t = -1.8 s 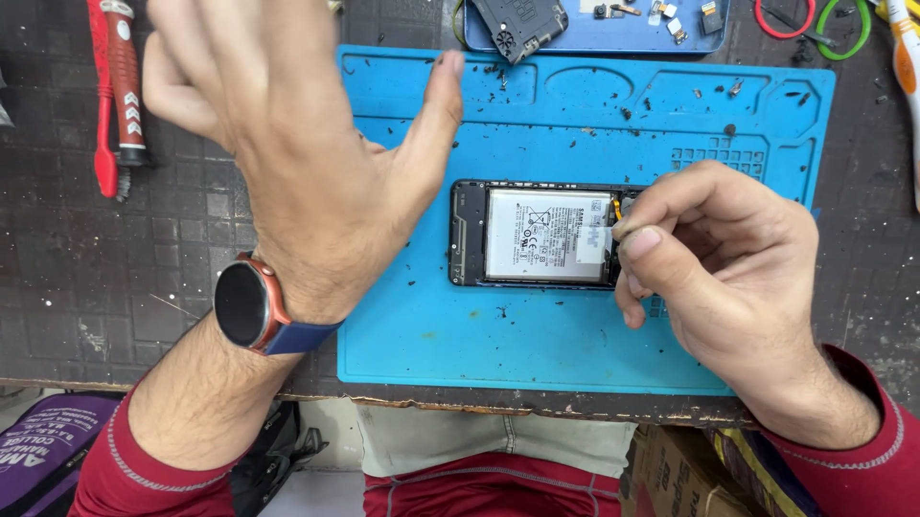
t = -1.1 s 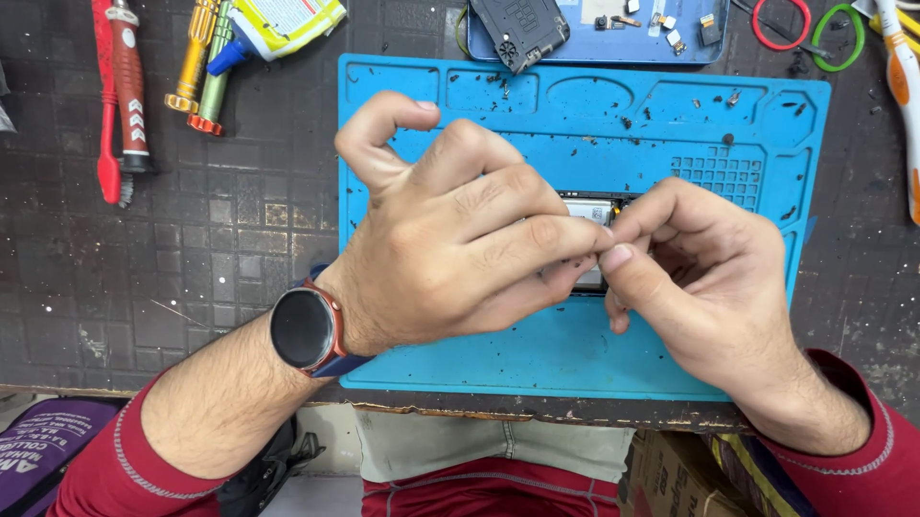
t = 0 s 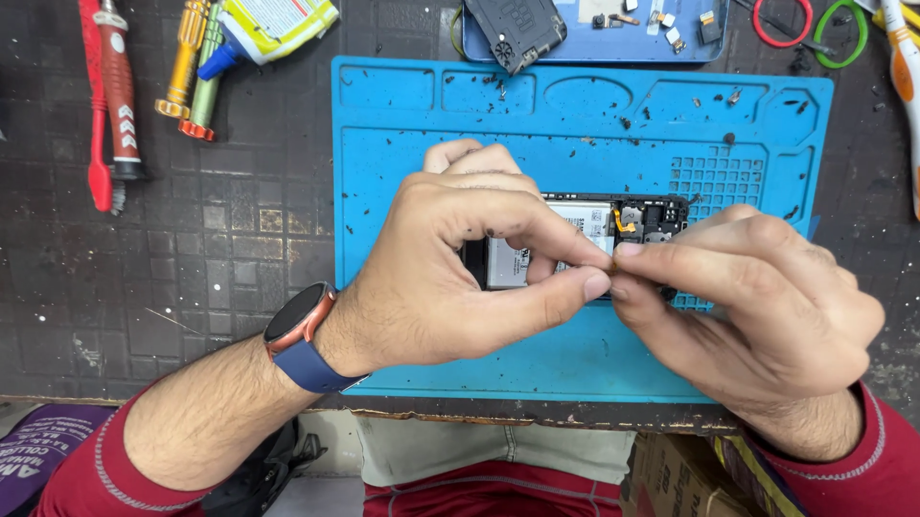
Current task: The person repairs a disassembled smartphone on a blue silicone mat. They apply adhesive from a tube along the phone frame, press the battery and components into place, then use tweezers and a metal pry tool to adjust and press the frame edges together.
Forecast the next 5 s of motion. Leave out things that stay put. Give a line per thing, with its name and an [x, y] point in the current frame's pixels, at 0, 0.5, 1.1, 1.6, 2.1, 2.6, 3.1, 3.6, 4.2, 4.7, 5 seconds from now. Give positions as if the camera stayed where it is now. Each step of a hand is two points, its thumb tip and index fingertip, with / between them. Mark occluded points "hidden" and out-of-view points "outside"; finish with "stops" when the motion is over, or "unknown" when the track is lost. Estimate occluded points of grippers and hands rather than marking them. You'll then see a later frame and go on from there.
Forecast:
tiny gold flex cable: [612, 267] [609, 274] [600, 268] [606, 263] [606, 267] [650, 207] [638, 205] [636, 202] [631, 203] stops
left hand: [590, 287]/[580, 275] [588, 289]/[585, 280] [581, 288]/[581, 277] [588, 283]/[587, 271] [585, 282]/[585, 271] [565, 239]/[571, 207] [560, 235]/[567, 213] [564, 246]/[562, 222] [554, 245]/[563, 204] [556, 249]/[567, 207] [559, 253]/[568, 209]
right hand: [608, 263]/[648, 238] [599, 265]/[636, 256] [599, 266]/[623, 247] [605, 255]/[639, 247] [609, 262]/[633, 251] [665, 216]/[680, 200] [653, 210]/[669, 195] [643, 204]/[669, 200] [639, 204]/[663, 204] stops

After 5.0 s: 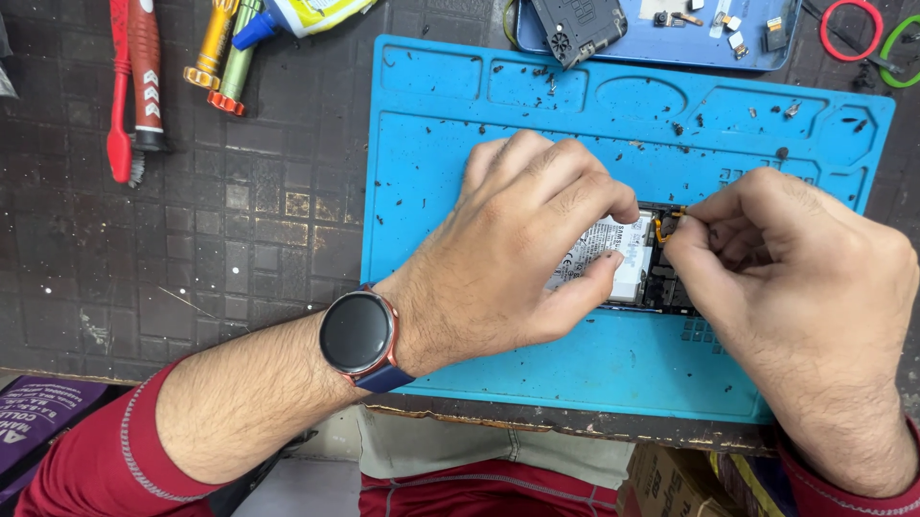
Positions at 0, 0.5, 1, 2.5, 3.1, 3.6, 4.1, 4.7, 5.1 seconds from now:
metal tweezers: hidden hidden hidden hidden hidden [871, 160] [841, 170] [834, 171] [829, 174]
left hand: [607, 265]/[624, 220] [606, 263]/[626, 218] [604, 261]/[621, 212] [599, 333]/[632, 226] [595, 319]/[635, 201] [594, 319]/[632, 196] stops
right hand: [686, 218]/[717, 222] [685, 222]/[714, 228] [692, 235]/[702, 216] outside outside/[907, 182] [875, 167]/[883, 162] [793, 169]/[836, 165] [786, 166]/[831, 161] [782, 165]/[824, 164]

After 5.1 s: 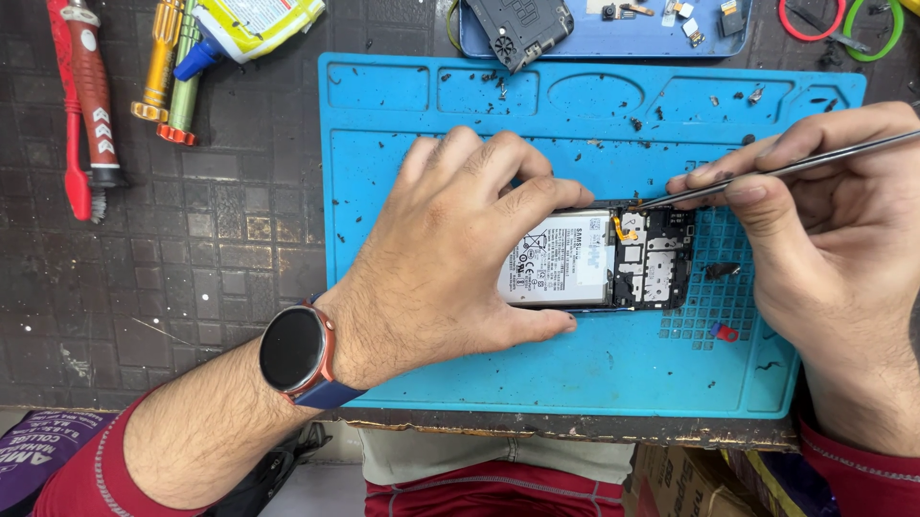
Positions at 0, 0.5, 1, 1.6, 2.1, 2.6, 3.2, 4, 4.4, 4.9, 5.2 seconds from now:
metal tweezers: [788, 169] [784, 170] [781, 176] [778, 184] [786, 173] [783, 174] [792, 174] [804, 164] [820, 159] outside outside
left hand: [554, 325]/[578, 202] [557, 325]/[580, 202] [555, 326]/[578, 204] [553, 325]/[576, 204] [554, 328]/[579, 204] [553, 327]/[577, 206] [552, 330]/[576, 206] [551, 333]/[576, 211] [551, 335]/[573, 208] [549, 346]/[569, 214] [544, 344]/[564, 221]
right hand: [738, 162]/[783, 159] [745, 159]/[775, 159] [739, 165]/[769, 164] [723, 177]/[767, 173] [745, 166]/[778, 165] [740, 166]/[776, 162] [729, 174]/[778, 167] [747, 167]/[790, 157] [785, 156]/[819, 150] outside outside

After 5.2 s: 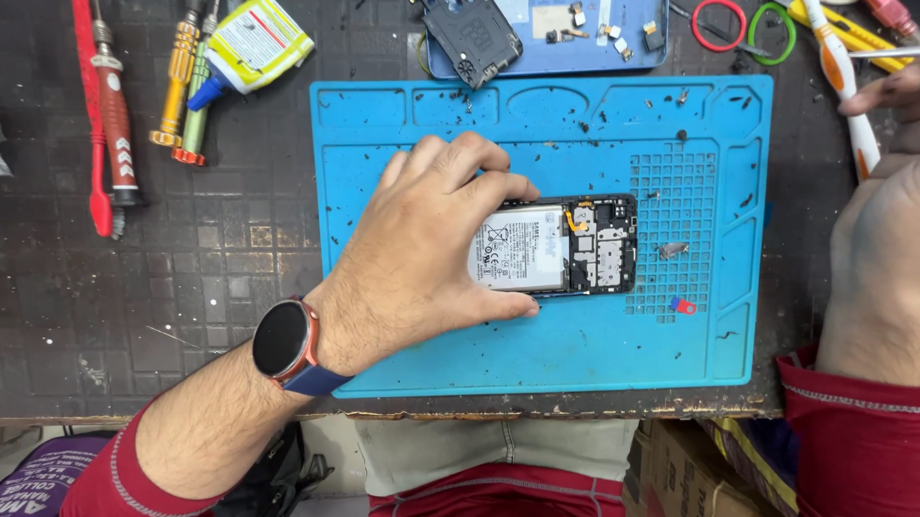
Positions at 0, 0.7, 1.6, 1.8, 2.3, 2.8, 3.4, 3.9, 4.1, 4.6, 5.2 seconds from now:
opened black smartphone: [532, 248] [539, 252] [559, 280] [554, 256] [529, 248] [532, 240] stops
metal tweezers: [890, 53] [893, 57] [894, 60] [882, 64] [892, 24] [738, 128] [633, 123] [624, 119] [633, 120] [598, 206] [781, 332]
small copper flex strip: [575, 33] [575, 33] [575, 33] [575, 33] [575, 33] [575, 33] [575, 33] [570, 30] [560, 59] [533, 134] [524, 175]
left hand: [521, 311]/[528, 199] [518, 304]/[519, 201] [529, 296]/[550, 239] [528, 303]/[539, 198] [531, 300]/[519, 186] [529, 299]/[512, 187] [524, 301]/[509, 185] [523, 298]/[508, 182] [529, 297]/[509, 181] [493, 146]/[503, 149] [497, 183]/[493, 175]
right hand: [905, 99]/[871, 101] outside/[884, 109] outside/[878, 116] outside/[876, 117] outside/[880, 82] [703, 114]/[739, 119] [615, 103]/[630, 110] [611, 102]/[629, 115] [618, 101]/[636, 116] [603, 238]/[624, 243] [644, 256]/[671, 244]

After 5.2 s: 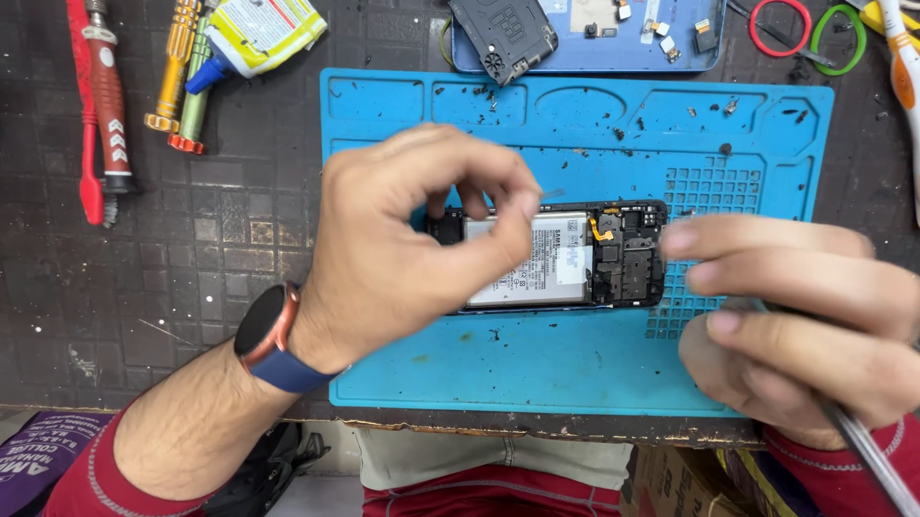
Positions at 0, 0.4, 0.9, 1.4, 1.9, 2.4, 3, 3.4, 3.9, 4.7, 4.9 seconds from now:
metal tweezers: [841, 416] [628, 302] [628, 279] [605, 314] [638, 307] [656, 248] [612, 246] [637, 254] [652, 266] [652, 290] [651, 291]
small copper flex strip: [548, 194] [562, 222] [579, 254] [571, 272] [576, 279] [594, 273] [580, 281] [591, 281] stops
left hand: [520, 209]/[516, 201] [565, 277]/[556, 252] [559, 271]/[561, 247] [561, 280]/[557, 259] [555, 265]/[557, 244] [563, 271]/[564, 249] [558, 283]/[557, 265] [574, 289]/[572, 271] [567, 295]/[564, 276] [566, 293]/[558, 277] [567, 293]/[557, 276]
right hand: [681, 302]/[715, 296] [579, 261]/[610, 233] [594, 257]/[614, 245] [580, 273]/[604, 261] [590, 279]/[612, 269] [624, 270]/[612, 271] [602, 287]/[596, 286] [603, 293]/[602, 287] [599, 295]/[610, 283] [588, 283]/[619, 264] [587, 284]/[618, 266]

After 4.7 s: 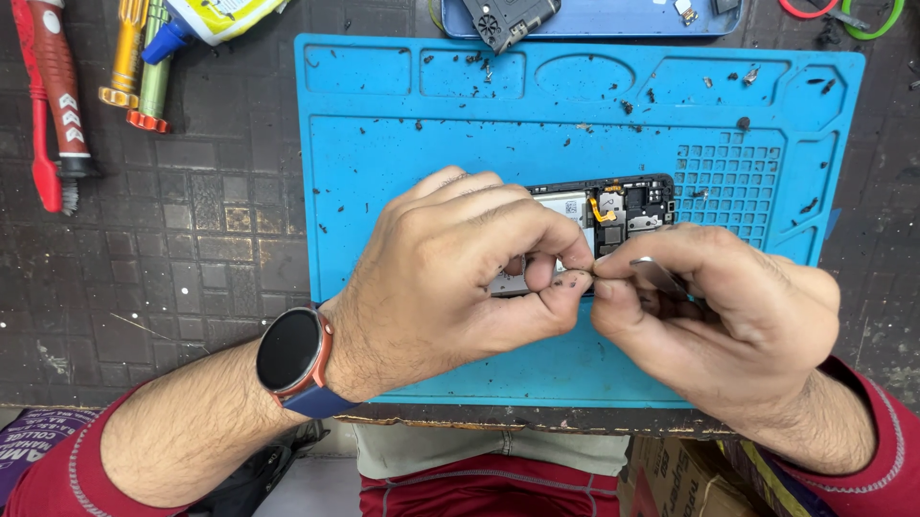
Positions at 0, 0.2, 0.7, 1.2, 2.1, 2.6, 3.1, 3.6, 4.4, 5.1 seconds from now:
metal tweezers: [667, 281] [665, 283] [661, 272] [658, 271] [662, 266] [782, 228] [794, 145] [675, 345] [677, 276] [785, 180]
small copper flex strip: [592, 274] [593, 274] [594, 276] [594, 278] [577, 282] [585, 256] [571, 234] [606, 275] [616, 257] [709, 146]
left hand: [572, 286]/[564, 268] [573, 286]/[562, 268] [573, 290]/[563, 269] [573, 292]/[559, 274] [558, 299]/[548, 282] [570, 281]/[562, 261] [549, 257]/[554, 246] [582, 288]/[579, 279] [586, 294]/[588, 257] [529, 324]/[538, 203]
right hand: [595, 273]/[631, 253] [594, 274]/[629, 255] [605, 273]/[625, 258] [604, 270]/[624, 256] [620, 260]/[630, 248] [766, 257]/[749, 260] [745, 147]/[784, 134] [577, 302]/[649, 259] [627, 240]/[674, 228] [728, 144]/[759, 153]

